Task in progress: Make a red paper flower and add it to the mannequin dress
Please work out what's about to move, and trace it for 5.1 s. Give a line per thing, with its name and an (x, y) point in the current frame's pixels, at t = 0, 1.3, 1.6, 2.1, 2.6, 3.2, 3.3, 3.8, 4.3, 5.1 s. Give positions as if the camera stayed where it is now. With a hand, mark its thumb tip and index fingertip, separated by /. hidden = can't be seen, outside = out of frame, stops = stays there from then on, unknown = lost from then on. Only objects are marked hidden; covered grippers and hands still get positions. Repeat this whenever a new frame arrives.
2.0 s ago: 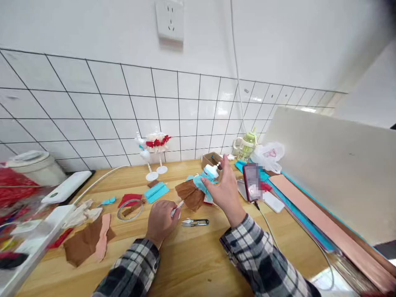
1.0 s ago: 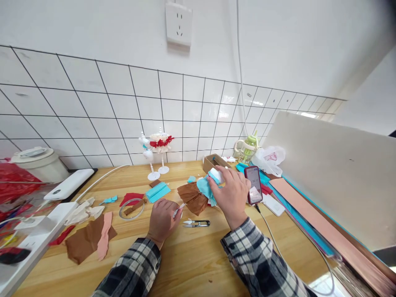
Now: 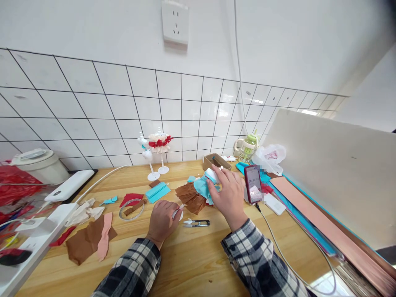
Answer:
small mannequin in blue and brown paper dress: (197, 192) (184, 173) (184, 169) (184, 169) (184, 169) (184, 169) (184, 169) (184, 169) (185, 167) (187, 168)
left hand: (182, 209)/(179, 212) (187, 190)/(182, 194) (188, 184)/(183, 188) (188, 185)/(182, 189) (184, 190)/(182, 186) (154, 204)/(154, 196) (156, 204)/(156, 197) (156, 205)/(157, 204) (189, 200)/(191, 192) (190, 201)/(193, 195)
right hand: (210, 180)/(214, 166) (199, 228)/(193, 222) (199, 227)/(194, 222) (199, 228)/(194, 221) (200, 222)/(197, 225) (201, 219)/(201, 226) (201, 221)/(201, 227) (199, 222)/(194, 220) (190, 177)/(190, 175) (189, 172)/(192, 172)

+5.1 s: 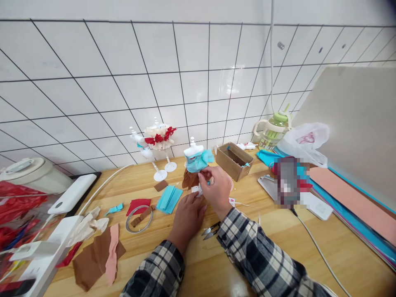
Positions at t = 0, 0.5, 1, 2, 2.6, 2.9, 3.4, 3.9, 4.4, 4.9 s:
right hand: (201, 175)/(204, 174) (203, 183)/(205, 183) (198, 183)/(197, 180) (205, 173)/(207, 174) (212, 182)/(214, 181) (217, 187)/(216, 185) (212, 181)/(211, 182) (218, 181)/(213, 181) (218, 176)/(218, 179) (223, 180)/(223, 178)

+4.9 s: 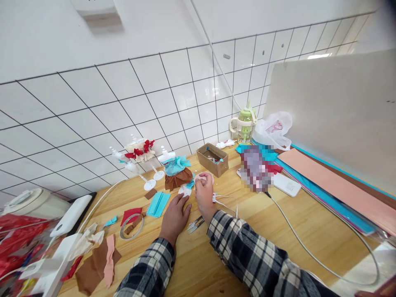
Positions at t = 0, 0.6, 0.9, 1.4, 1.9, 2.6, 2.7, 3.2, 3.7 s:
folded turquoise paper: (158, 204) (158, 204) (158, 204) (158, 204) (158, 204) (158, 204) (158, 204) (159, 214) (163, 219)
long white tape strip: hidden (226, 207) (226, 207) (226, 207) (226, 207) (247, 206) (228, 204) (224, 193) (224, 193)
left hand: (189, 205)/(189, 197) (183, 207)/(185, 202) (154, 223)/(155, 218) (160, 228)/(162, 218) (161, 228)/(163, 220) (159, 229)/(162, 221) (159, 229)/(162, 221) (157, 230)/(160, 227) (152, 235)/(152, 230)
right hand: (197, 179)/(198, 177) (178, 208)/(175, 205) (201, 228)/(192, 226) (203, 256)/(196, 253) (255, 246)/(257, 232) (273, 193)/(271, 185) (242, 212)/(241, 208) (221, 216)/(214, 210) (190, 232)/(185, 229)

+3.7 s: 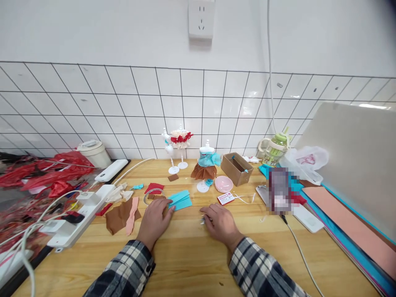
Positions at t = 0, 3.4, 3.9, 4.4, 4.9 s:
black thread snips: (204, 219) (208, 225) (208, 222) (210, 209) (209, 205)
red paper square: (155, 188) (155, 188) (159, 185) (175, 183) (207, 230)
left hand: (173, 207)/(173, 203) (150, 200)/(150, 193) (164, 186)/(161, 188) (169, 190)/(170, 188) (200, 221)/(194, 210)
right hand: (205, 218)/(200, 214) (210, 227)/(210, 225) (208, 226)/(210, 223) (211, 212)/(212, 213) (211, 214)/(210, 194)

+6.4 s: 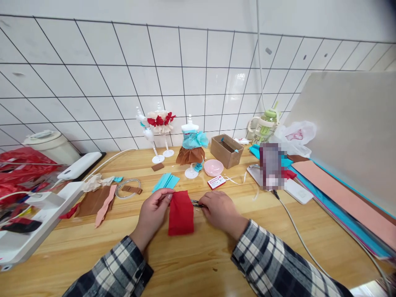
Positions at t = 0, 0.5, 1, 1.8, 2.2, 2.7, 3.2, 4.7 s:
black thread snips: (199, 204) (185, 184) stops
red paper square: (181, 213) (189, 207) (181, 198) stops
small red and white card: (217, 181) (215, 181) (227, 179) (222, 181) (221, 181) (221, 183) (222, 184) (216, 182)
long white tape strip: (232, 180) hidden hidden (230, 183) (229, 182) (232, 182) (232, 183) (258, 223)
left hand: (173, 195)/(174, 192) (189, 224)/(192, 201) (233, 191)/(233, 180) (225, 185)/(226, 184) (223, 185)/(224, 185) (223, 186)/(222, 188) (224, 191)/(221, 191) (255, 220)/(257, 224)
right hand: (205, 208)/(202, 206) (223, 186)/(220, 184) (242, 179)/(232, 168) (229, 183)/(226, 182) (233, 183)/(232, 171) (241, 182)/(235, 176) (244, 183)/(235, 171) (275, 235)/(262, 226)

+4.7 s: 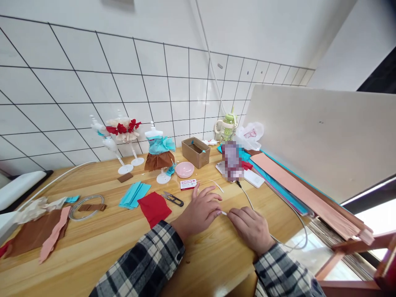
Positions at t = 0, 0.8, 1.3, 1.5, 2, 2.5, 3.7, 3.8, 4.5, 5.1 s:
red paper square: (154, 208) (154, 208) (154, 208) (154, 208) (154, 208) (154, 208) (163, 224) (158, 222) (136, 205) (162, 221)
long white tape strip: (223, 213) (216, 206) (216, 190) (196, 190) (197, 197) (206, 208) (210, 192) stops
left hand: (219, 210)/(222, 214) (215, 207)/(217, 212) (212, 212)/(217, 208) (214, 217)/(217, 215) (191, 219)/(201, 213) (185, 201)/(185, 187) (157, 240)/(163, 236) (153, 237)/(158, 236) (124, 207)/(125, 204) (153, 227)/(158, 228)
right hand: (237, 219)/(226, 215) (221, 208)/(217, 207) (225, 191)/(230, 171) (203, 189)/(205, 164) (197, 190)/(199, 168) (198, 189)/(199, 169) (167, 207)/(153, 203) (174, 206)/(160, 192) (177, 217)/(162, 195) (196, 161)/(196, 144)

